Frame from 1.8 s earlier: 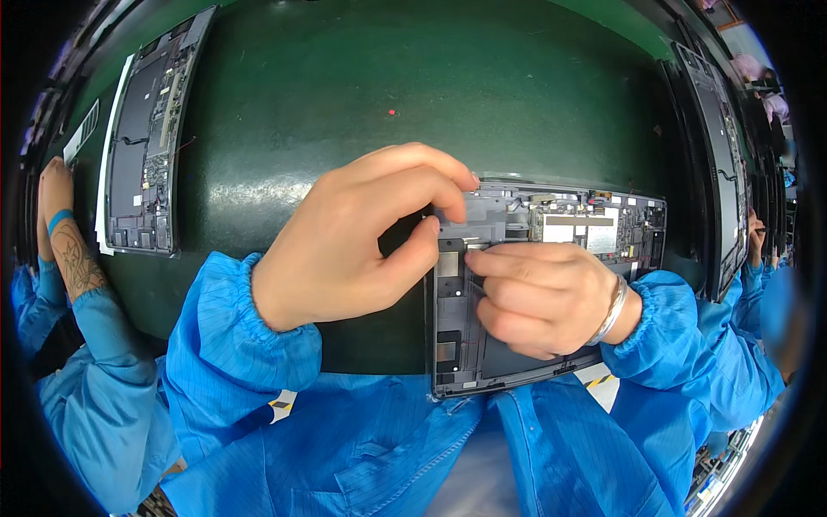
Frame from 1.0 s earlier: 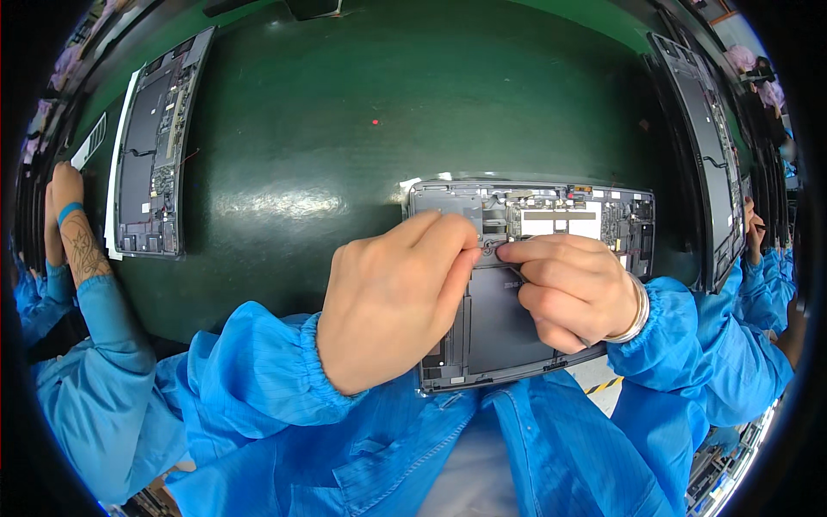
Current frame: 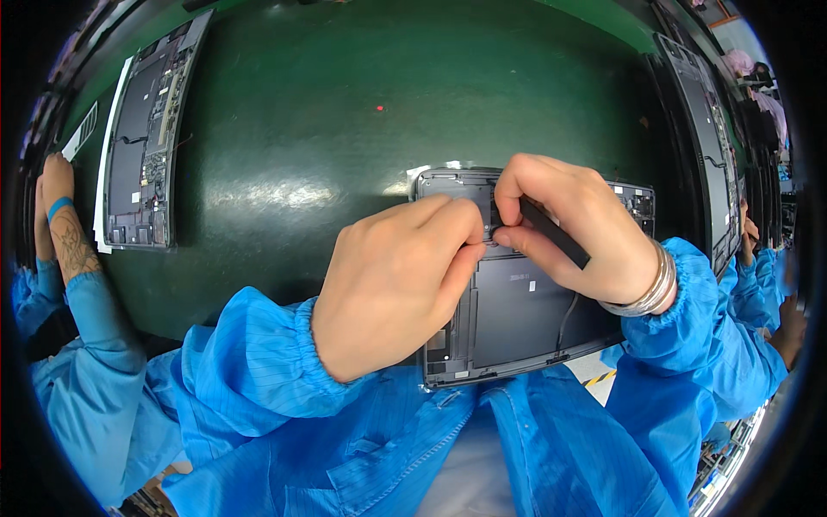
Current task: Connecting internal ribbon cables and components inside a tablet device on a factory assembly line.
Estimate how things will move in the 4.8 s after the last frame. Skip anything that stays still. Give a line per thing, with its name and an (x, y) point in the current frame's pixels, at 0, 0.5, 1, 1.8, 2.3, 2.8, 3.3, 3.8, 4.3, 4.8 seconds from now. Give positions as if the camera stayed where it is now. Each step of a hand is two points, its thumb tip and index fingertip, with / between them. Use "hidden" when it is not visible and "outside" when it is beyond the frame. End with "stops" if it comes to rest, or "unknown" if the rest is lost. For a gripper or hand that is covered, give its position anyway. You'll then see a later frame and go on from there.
open tablet chassis: (536, 274) (536, 274) (536, 274) (539, 268) (538, 276) (539, 279) (539, 277) (501, 23) outside outside
black tweezers: (553, 233) (571, 286) (585, 339) (510, 366) (526, 363) (523, 324) (553, 385) (520, 75) hidden hidden
left hand: (470, 251)/(461, 245) (466, 244)/(469, 224) (453, 232)/(485, 170) (454, 229)/(494, 163) (453, 242)/(498, 169) (448, 240)/(499, 168) (454, 242)/(497, 165) (311, 37)/outside outside (621, 35)/(615, 31)
right hand: (511, 232)/(522, 217) (505, 229)/(507, 207) (548, 309)/(541, 302) (474, 336)/(476, 331) (481, 339)/(478, 337) (481, 286)/(479, 279) (519, 365)/(530, 354) (499, 70)/(502, 36) (638, 86)/(652, 58) (715, 293)/(709, 302)

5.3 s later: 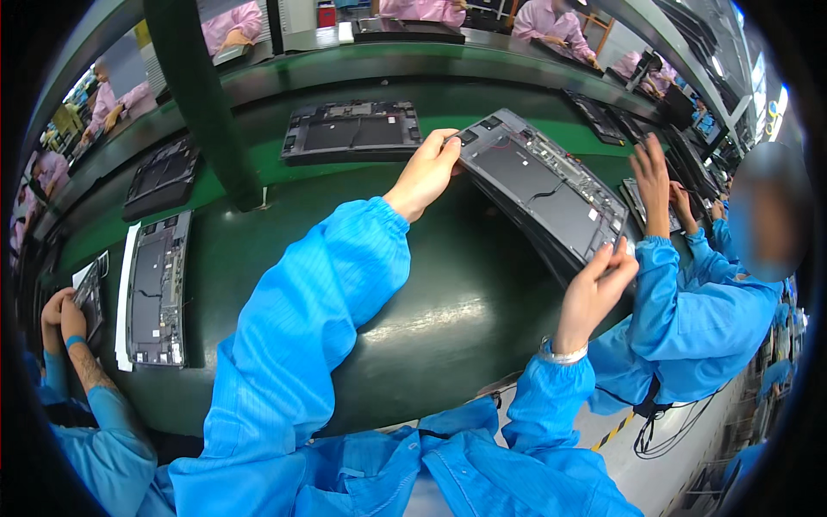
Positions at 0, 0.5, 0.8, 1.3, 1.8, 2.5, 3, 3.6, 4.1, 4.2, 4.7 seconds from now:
open tablet chassis: (543, 189) (456, 255) (420, 340) (420, 349) stops
black tweezers: hidden hidden hidden (402, 378) (391, 371) (417, 322) (420, 342) (440, 347) (421, 354) (416, 356) (413, 357)
left hand: (452, 137)/(459, 132) (339, 286)/(331, 250) (342, 411)/(318, 386) (355, 326)/(357, 311) (361, 330)/(356, 322) (358, 351)/(349, 334) (371, 377)/(350, 337) (360, 340)/(347, 337) (361, 339)/(348, 335) (362, 340)/(351, 334) (364, 347)/(365, 334)
right hand: (606, 248)/(605, 261) (567, 338)/(569, 353) (532, 348)/(540, 358) (403, 392)/(403, 385) (396, 384)/(391, 376) (388, 330)/(407, 330) (399, 343)/(415, 345) (412, 359)/(418, 349) (400, 366)/(403, 355) (396, 366)/(401, 358) (391, 365)/(398, 356)

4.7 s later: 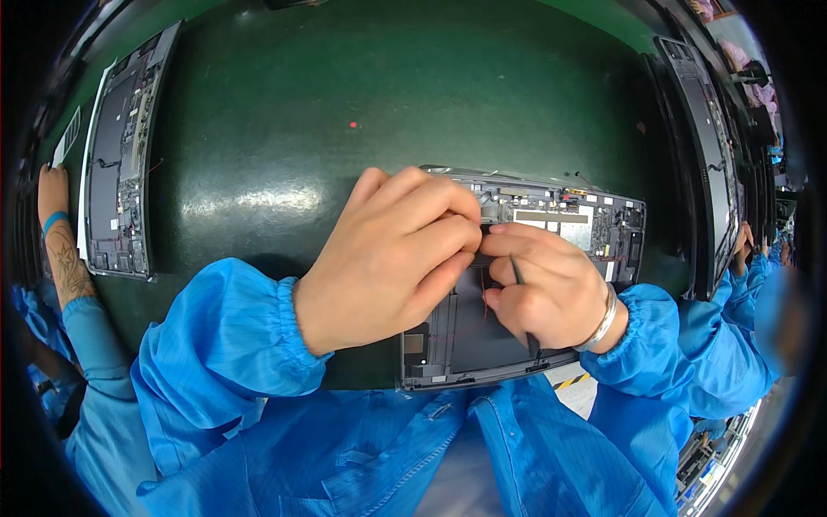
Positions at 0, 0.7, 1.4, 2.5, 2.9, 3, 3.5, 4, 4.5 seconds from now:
black tweezers: (525, 300) (541, 301) (501, 302) (457, 298) (573, 302) (564, 303) (543, 293) (552, 282) (513, 235)
left hand: (451, 261)/(464, 247) (444, 260)/(450, 246) (433, 252)/(435, 247) (376, 238)/(419, 239) (482, 347)/(490, 253) (476, 323)/(480, 259) (452, 270)/(448, 262) (445, 255)/(437, 247) (442, 253)/(433, 245)
right hand: (484, 298)/(506, 295) (499, 296)/(521, 290) (481, 306)/(494, 303) (466, 316)/(475, 309) (524, 314)/(544, 297) (523, 314)/(543, 300) (511, 315)/(531, 298) (501, 275)/(525, 263) (503, 224)/(494, 197)

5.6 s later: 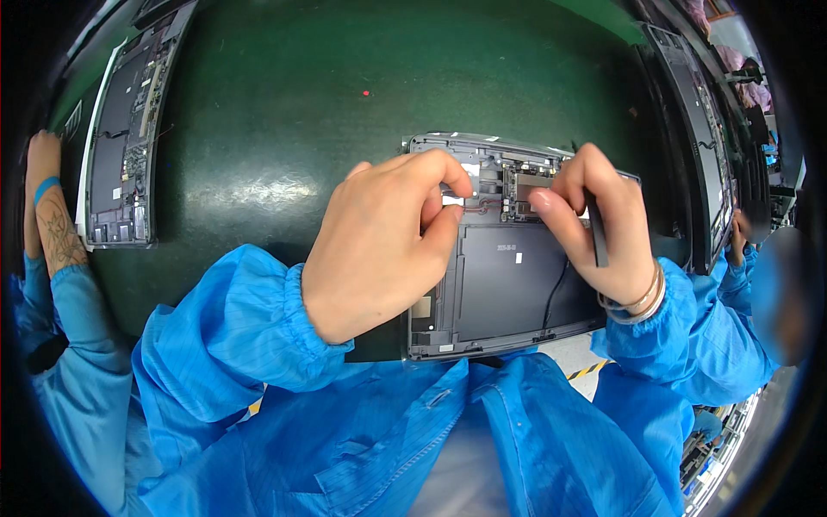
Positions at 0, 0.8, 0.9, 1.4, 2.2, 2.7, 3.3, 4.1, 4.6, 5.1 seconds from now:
black tweezers: (596, 226) (488, 328) (490, 332) (493, 352) (510, 282) (506, 286) (501, 282) (554, 305) (545, 247) (555, 229)
left hand: (445, 217)/(453, 191) (438, 194)/(480, 134) (435, 196)/(478, 134) (442, 201)/(480, 139) (435, 204)/(488, 140) (436, 199)/(489, 141) (432, 199)/(486, 140) (437, 201)/(489, 141) (429, 205)/(478, 140) (425, 206)/(473, 141)
right hand: (535, 199)/(571, 203) (450, 294)/(462, 293) (452, 295)/(463, 295) (451, 323)/(461, 321) (464, 249)/(479, 245) (459, 254)/(476, 256) (453, 245)/(475, 250) (506, 279)/(523, 268) (504, 232)/(519, 229) (508, 214)/(527, 216)

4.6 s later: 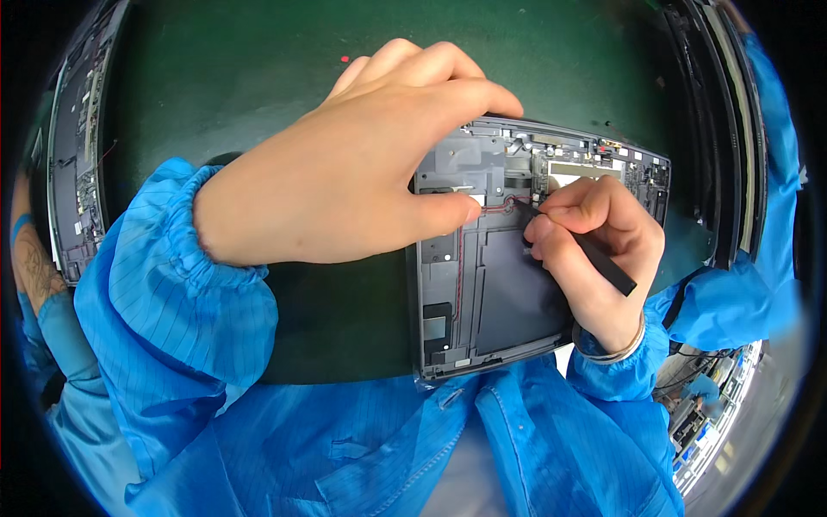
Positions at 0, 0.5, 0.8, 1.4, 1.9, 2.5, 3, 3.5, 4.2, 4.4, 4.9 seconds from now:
open tablet chassis: (543, 242) (541, 246) (544, 243) outside outside outside outside outside hidden hidden hidden
open tablet chassis: (740, 127) (740, 127) (740, 127) (740, 127) (739, 115) (774, 147) (551, 198) (578, 229) (572, 223) stops
black tweezers: (588, 252) (601, 232) (658, 313) hidden hidden hidden hidden (651, 289) (608, 229) (587, 233) (597, 238)
left hand: (446, 203)/(505, 117) (441, 204)/(498, 119) (448, 201)/(503, 112) outside outside unknown
right hand: (538, 233)/(557, 229) (544, 211)/(568, 215) (595, 291)/(619, 276) (521, 33)/outside (746, 189)/(757, 212) (752, 312)/(746, 330) (644, 268)/(650, 281) (609, 238)/(642, 247) (562, 235)/(591, 236) (556, 246)/(578, 242) (565, 261)/(583, 233)

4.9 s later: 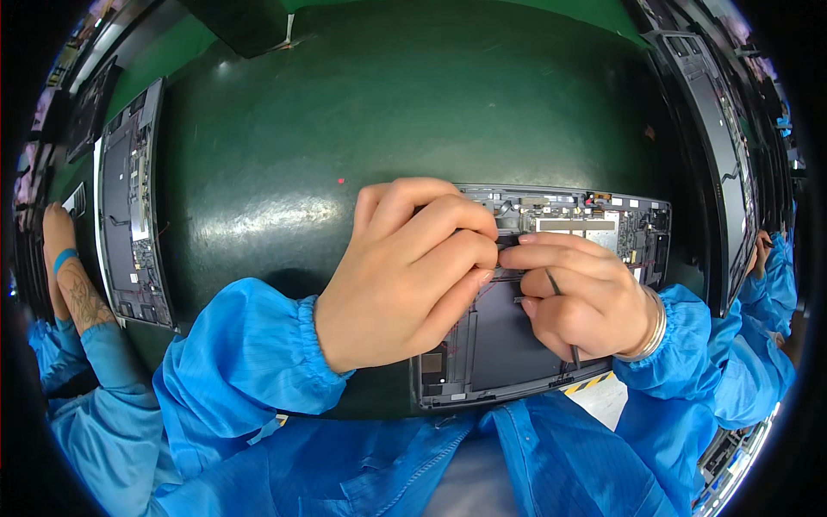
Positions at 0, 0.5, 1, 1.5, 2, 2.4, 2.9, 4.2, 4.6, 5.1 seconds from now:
black tweezers: (562, 308) (547, 313) (506, 320) (529, 309) (545, 320) (482, 329) (584, 329) (556, 252) (516, 271) (607, 367)
left hand: (466, 276)/(476, 267) (456, 267)/(455, 266) (436, 273)/(440, 258) (425, 286)/(436, 265) (426, 287)/(438, 267) (427, 287)/(438, 263) (474, 301)/(476, 270) (465, 272)/(458, 270) (462, 263)/(460, 251) (461, 233)/(491, 174)
right hand: (534, 327)/(547, 306) (525, 309)/(545, 318) (502, 335)/(511, 332) (512, 324)/(518, 319) (504, 296)/(520, 315) (485, 334)/(494, 331) (546, 329)/(563, 320) (521, 246)/(538, 227) (508, 242)/(510, 226) (569, 323)/(576, 321)

